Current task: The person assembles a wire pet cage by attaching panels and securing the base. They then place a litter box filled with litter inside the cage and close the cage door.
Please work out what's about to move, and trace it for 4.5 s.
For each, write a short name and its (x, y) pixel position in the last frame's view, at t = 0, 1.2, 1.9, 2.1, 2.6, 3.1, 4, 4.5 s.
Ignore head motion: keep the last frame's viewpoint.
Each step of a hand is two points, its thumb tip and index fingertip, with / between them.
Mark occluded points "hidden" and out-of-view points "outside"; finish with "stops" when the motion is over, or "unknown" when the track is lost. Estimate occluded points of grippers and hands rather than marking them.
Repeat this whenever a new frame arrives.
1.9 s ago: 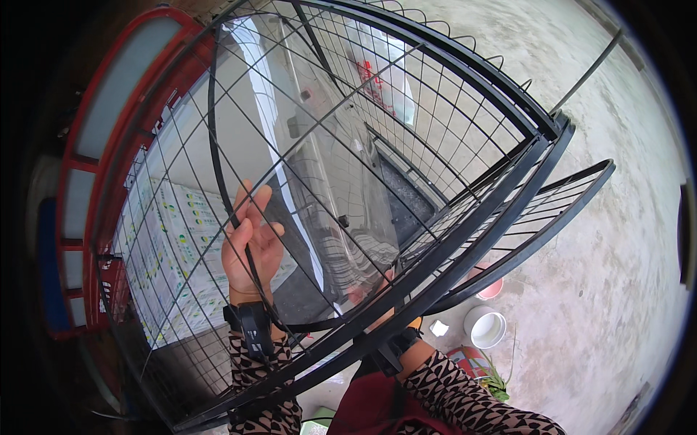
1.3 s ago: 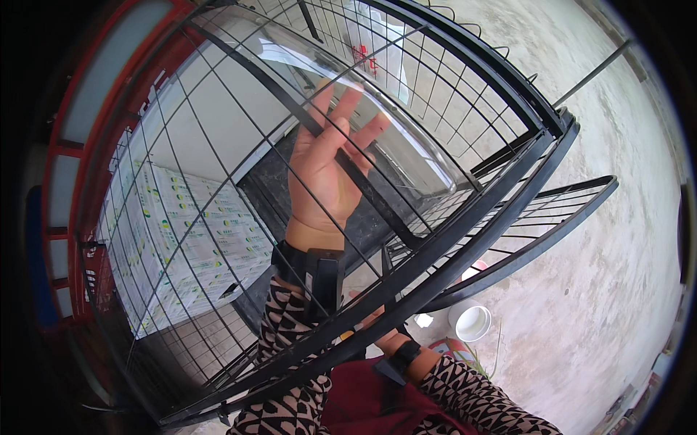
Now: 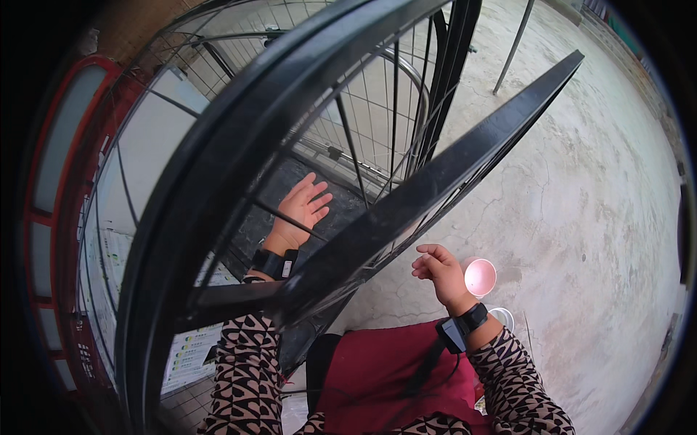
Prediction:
black plastic tray: (300, 217) (300, 217) (300, 217) (300, 217) (300, 217) (311, 228) (314, 224) (315, 218)
left hand: (306, 182)/(315, 174) (350, 180)/(348, 182) (268, 279)/(269, 272) (268, 329)/(264, 323) (333, 347)/(330, 344) (332, 342)/(332, 330) (339, 336)/(321, 322) (344, 337)/(348, 352)
right hand: (426, 255)/(418, 250) (427, 263)/(424, 261) (364, 308)/(363, 313) (374, 297)/(375, 303) (378, 288)/(375, 291) (382, 288)/(382, 292) (384, 280)/(381, 285) (383, 291)/(382, 295)

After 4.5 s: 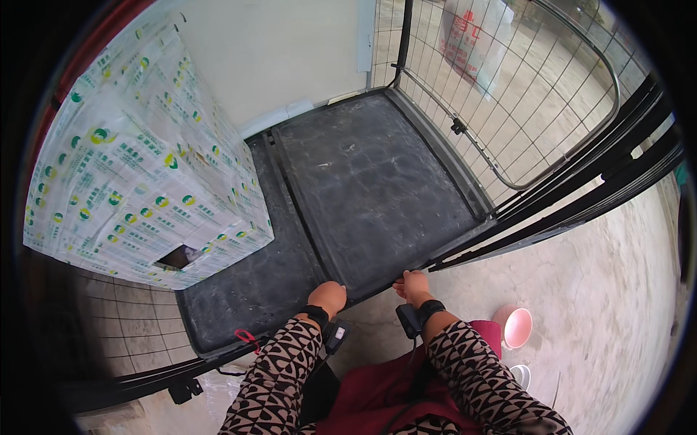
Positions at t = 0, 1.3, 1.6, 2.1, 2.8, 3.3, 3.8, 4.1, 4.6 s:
left hand: (343, 285)/(336, 303) (344, 294)/(335, 297) (345, 294)/(335, 296) (344, 288)/(338, 274) (350, 303)/(345, 287) (348, 301)/(344, 279) (351, 298)/(347, 275) (357, 300)/(349, 269) (367, 300)/(358, 270)
right hand: (404, 269)/(401, 273) (406, 265)/(401, 272) (405, 268)/(399, 273) (408, 264)/(402, 269) (406, 265)/(404, 273) (407, 262)/(404, 269) (413, 262)/(409, 266) (418, 262)/(414, 266) (429, 260)/(424, 266)

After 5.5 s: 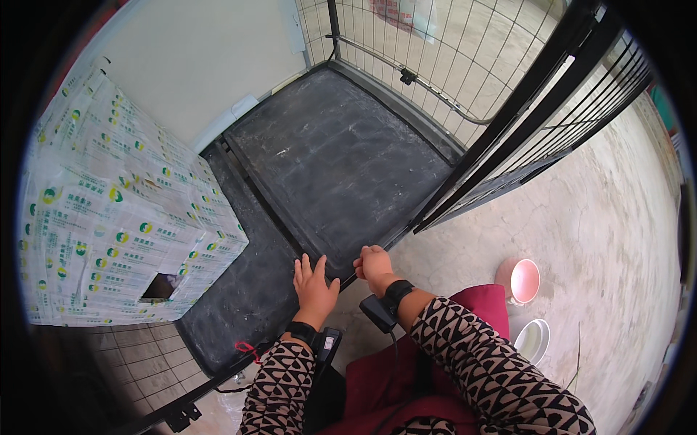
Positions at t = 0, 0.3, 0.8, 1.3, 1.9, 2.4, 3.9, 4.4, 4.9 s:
black plastic tray: (340, 163) (359, 151) stops
left hand: (335, 281)/(322, 258) (334, 263)/(332, 251) (378, 278)/(383, 282) outside/(494, 433) outside unknown
right hand: (364, 246)/(359, 251) (356, 231)/(350, 231) (439, 246)/(433, 244) (551, 431)/outside outside unknown

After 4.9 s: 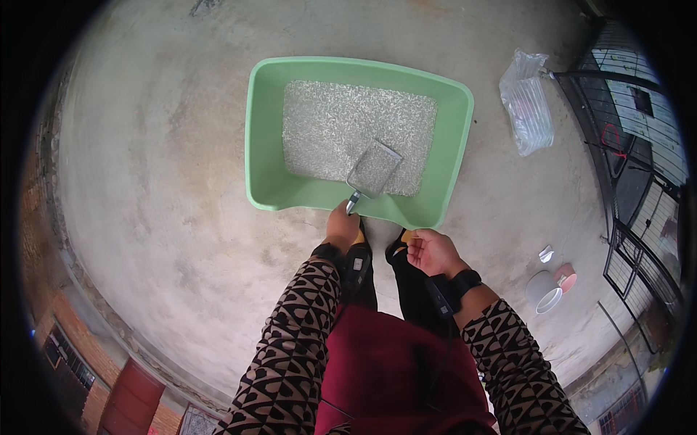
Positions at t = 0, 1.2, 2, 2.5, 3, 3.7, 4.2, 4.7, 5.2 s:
green litter box: (357, 139) (363, 166) (385, 169) outside outside outside outside outside outside
metal litter scoop: (370, 174) (439, 193) (522, 185) (507, 47) outside outside outside outside outside
left hand: (354, 212)/(346, 201) (276, 224)/(272, 228) (260, 206)/(257, 200) outside outside outside outside outside outside
right hand: (417, 230)/(414, 234) (457, 247)/(467, 248) (475, 229)/(472, 240) (439, 65)/(439, 75) outside outside outside outside/(551, 2) (574, 25)/(572, 29)

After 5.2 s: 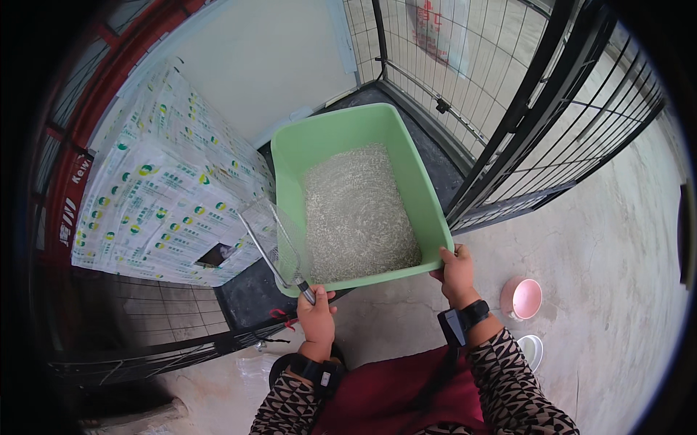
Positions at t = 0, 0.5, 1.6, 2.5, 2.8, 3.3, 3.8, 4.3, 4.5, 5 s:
green litter box: (357, 201) (367, 162) (392, 151) (416, 150) (422, 146) (436, 114) (438, 103) stops
metal litter scoop: (278, 248) (291, 176) (300, 163) (328, 149) (357, 123) (371, 77) (395, 93) (410, 87) (412, 91) (404, 84)
left hand: (320, 288)/(322, 288) (318, 219)/(318, 222) (329, 207)/(329, 211) (361, 184)/(358, 190) (388, 173)/(383, 175) (388, 118)/(383, 122) (416, 140)/(411, 142) (428, 134)/(423, 136) (432, 134)/(425, 134) (421, 131)/(414, 128)
right hand: (442, 247)/(444, 249) (361, 254)/(362, 252) (381, 217)/(374, 215) (473, 213)/(463, 221) (467, 222)/(463, 211) (433, 170)/(447, 168) (441, 151)/(451, 150) (451, 149)/(456, 147) (453, 147)/(459, 146) (443, 148)/(458, 148)

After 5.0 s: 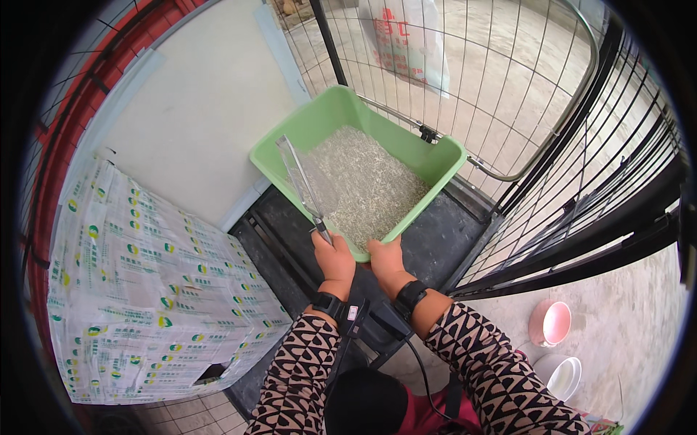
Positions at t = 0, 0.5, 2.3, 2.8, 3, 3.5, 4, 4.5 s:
metal litter scoop: (304, 185) (305, 181) (410, 319) (421, 312) (420, 315) (406, 311) (410, 310) (416, 312)
left hand: (336, 234)/(329, 232) (334, 231)/(328, 231) (416, 398)/(412, 388) (423, 383)/(413, 371) (426, 382)/(416, 372) (435, 377)/(421, 363) stops
right hand: (368, 241)/(393, 226) (365, 234)/(387, 231) (441, 352)/(445, 347) (454, 352)/(458, 350) (450, 351)/(456, 351) (448, 343)/(446, 349) (445, 345)/(443, 351) (450, 348)/(454, 351)

